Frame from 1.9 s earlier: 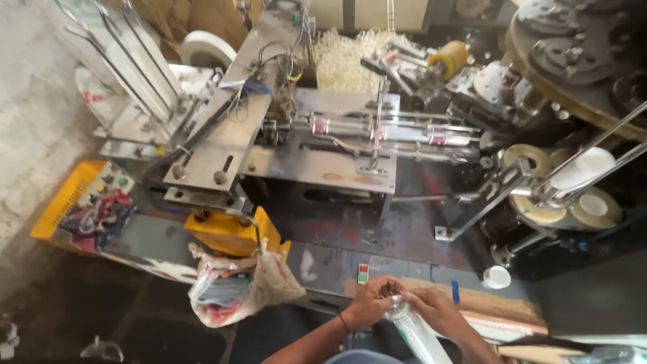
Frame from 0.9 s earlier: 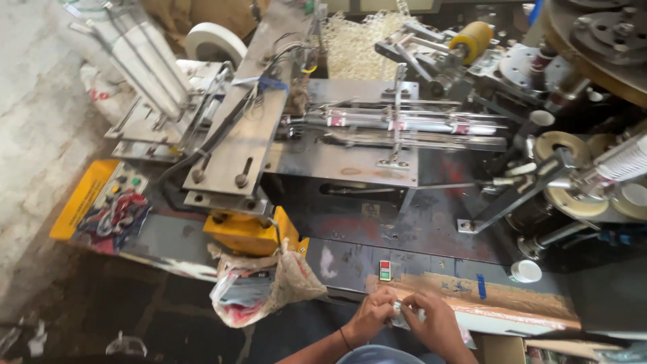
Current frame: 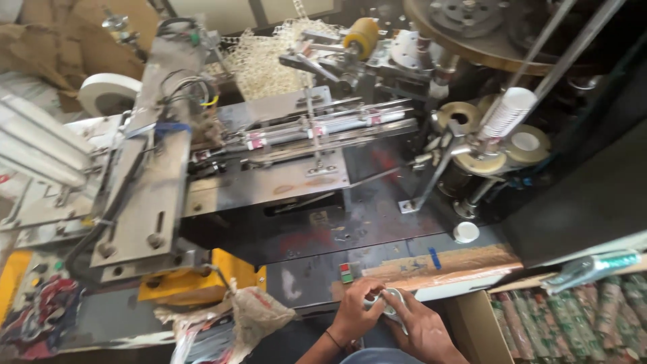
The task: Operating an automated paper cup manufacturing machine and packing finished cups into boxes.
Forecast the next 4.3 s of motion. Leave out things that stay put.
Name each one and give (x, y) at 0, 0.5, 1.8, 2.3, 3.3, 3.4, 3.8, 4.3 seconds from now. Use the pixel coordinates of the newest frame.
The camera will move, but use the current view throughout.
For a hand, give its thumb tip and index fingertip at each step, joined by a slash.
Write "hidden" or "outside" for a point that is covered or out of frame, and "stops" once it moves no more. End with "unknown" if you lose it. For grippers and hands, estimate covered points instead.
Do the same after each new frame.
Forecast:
plastic-wrapped stack of paper cups: (392, 304) (568, 329) hidden hidden hidden hidden hidden hidden
left hand: (383, 296)/(381, 286) (387, 290)/(384, 281) (389, 287)/(382, 265) (337, 266)/(328, 259) (305, 262)/(293, 251) stops
right hand: (391, 323)/(387, 290) (585, 331)/(632, 319) (481, 292)/(480, 281) (428, 269)/(430, 261) (417, 250)/(428, 235) (416, 249)/(424, 233) (419, 250)/(427, 237) (424, 251)/(432, 236)

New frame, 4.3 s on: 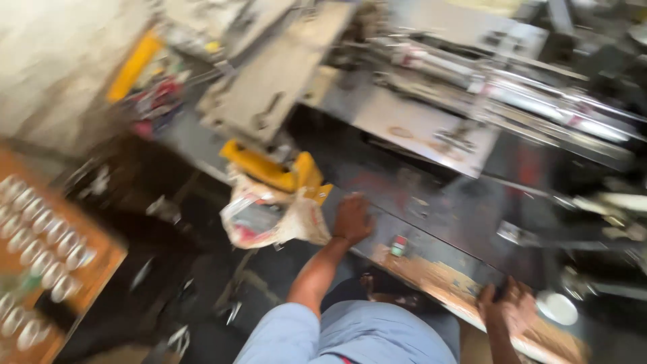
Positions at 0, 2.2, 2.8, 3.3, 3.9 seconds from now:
left hand: (372, 218)/(368, 202) outside (382, 223)/(378, 200) stops

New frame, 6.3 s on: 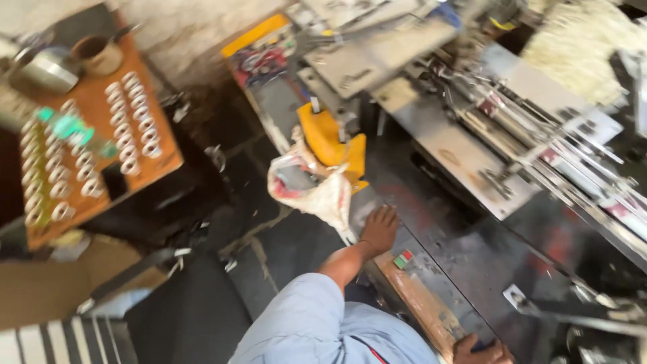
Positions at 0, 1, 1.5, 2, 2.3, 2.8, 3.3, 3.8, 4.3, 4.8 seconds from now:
short stack of paper cups with green print: hidden (469, 317) (458, 306) (501, 326) (476, 339) (417, 342) (413, 324) hidden hidden hidden
tall stack of paper cups: outside outside outside outside (591, 363) (498, 343) (454, 312) (508, 302) (462, 316) (446, 301)
few nested maroon-print paper cups: hidden hidden hidden hidden hidden hidden (536, 214) (512, 199) stops
left hand: (393, 230)/(397, 215) (465, 334)/(492, 301) (461, 325)/(478, 308) (503, 345)/(541, 321) (488, 360)/(528, 331) (513, 325)/(513, 354) (473, 291)/(489, 310) (450, 318)/(475, 298) (445, 308)/(467, 300) (468, 353)/(496, 339)
right hand: (473, 334)/(496, 342) (484, 336)/(526, 326) outside unknown

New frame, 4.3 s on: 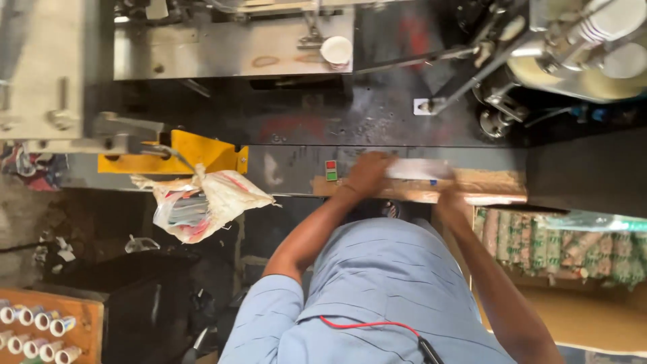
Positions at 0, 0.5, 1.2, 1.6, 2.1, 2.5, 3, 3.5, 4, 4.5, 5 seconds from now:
tall stack of paper cups: (404, 169) (384, 173) (381, 173) (379, 173) (378, 174) (383, 175) (388, 173) (393, 174) (394, 189) stops
white paper cup: hidden hidden hidden (450, 160) (428, 177) (463, 153) (458, 156) stops
clear plastic sleeve with green print: hidden hidden hidden hidden hidden hidden hidden (611, 216) (615, 249) outside (576, 270)
left hand: (389, 179)/(395, 157) (429, 190)/(435, 160) (420, 189)/(431, 162) (419, 190)/(424, 161) (426, 189)/(431, 161) (426, 189)/(435, 162) (413, 186)/(420, 160) (381, 187)/(377, 158) (542, 256)/(553, 249) (603, 255)/(637, 235) (514, 277)/(522, 266)
right hand: (436, 187)/(440, 166) (440, 183)/(446, 157) outside (449, 170)/(458, 157) (429, 177)/(420, 179) (462, 166)/(464, 162) (471, 226)/(474, 225) (580, 218)/(578, 225) (578, 258)/(589, 264) (638, 323)/(636, 318) (512, 274)/(520, 269)

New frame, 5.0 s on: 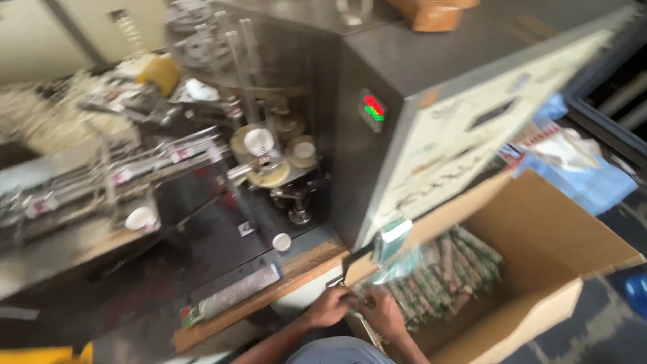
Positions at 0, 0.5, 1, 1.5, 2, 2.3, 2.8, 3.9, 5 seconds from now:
tall stack of paper cups: (238, 291) (238, 291) (238, 291) (236, 297) (233, 277) (234, 273) (253, 285) (258, 263) (325, 290)
clear plastic sleeve with green print: (389, 273) (300, 313) (241, 344) (225, 333) (209, 323) (234, 305) (252, 285) (256, 264) (324, 290)
left hand: (357, 305)/(360, 293) (278, 304)/(284, 301) (230, 312)/(229, 299) (203, 338)/(200, 323) (217, 287)/(208, 268) (226, 278)/(219, 265) (238, 273)/(241, 274) (257, 319)/(238, 279) (282, 278)/(285, 274)
right hand: (360, 305)/(366, 298) (304, 293)/(299, 294) (225, 346)/(223, 342) (266, 290)/(258, 268) (251, 293)/(249, 269) (241, 281)/(234, 259) (259, 272)/(258, 276) unknown

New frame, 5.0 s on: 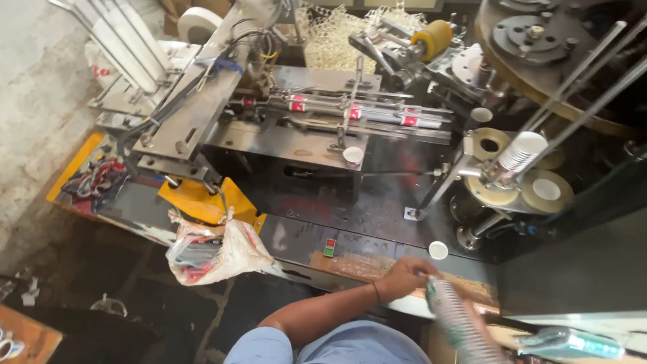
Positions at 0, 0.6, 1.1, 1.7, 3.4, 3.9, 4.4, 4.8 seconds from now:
tall stack of paper cups: (457, 322) (444, 307) (468, 347) outside hidden hidden hidden hidden
clear plastic sleeve with green print: (457, 322) (449, 310) (473, 353) outside hidden hidden hidden hidden
left hand: (432, 281)/(436, 280) (410, 287)/(417, 283) (426, 319)/(429, 317) (406, 310)/(406, 292) (302, 226)/(292, 213) stops
right hand: (441, 291)/(437, 299) (414, 297)/(419, 294) (445, 331)/(454, 314) outside unknown

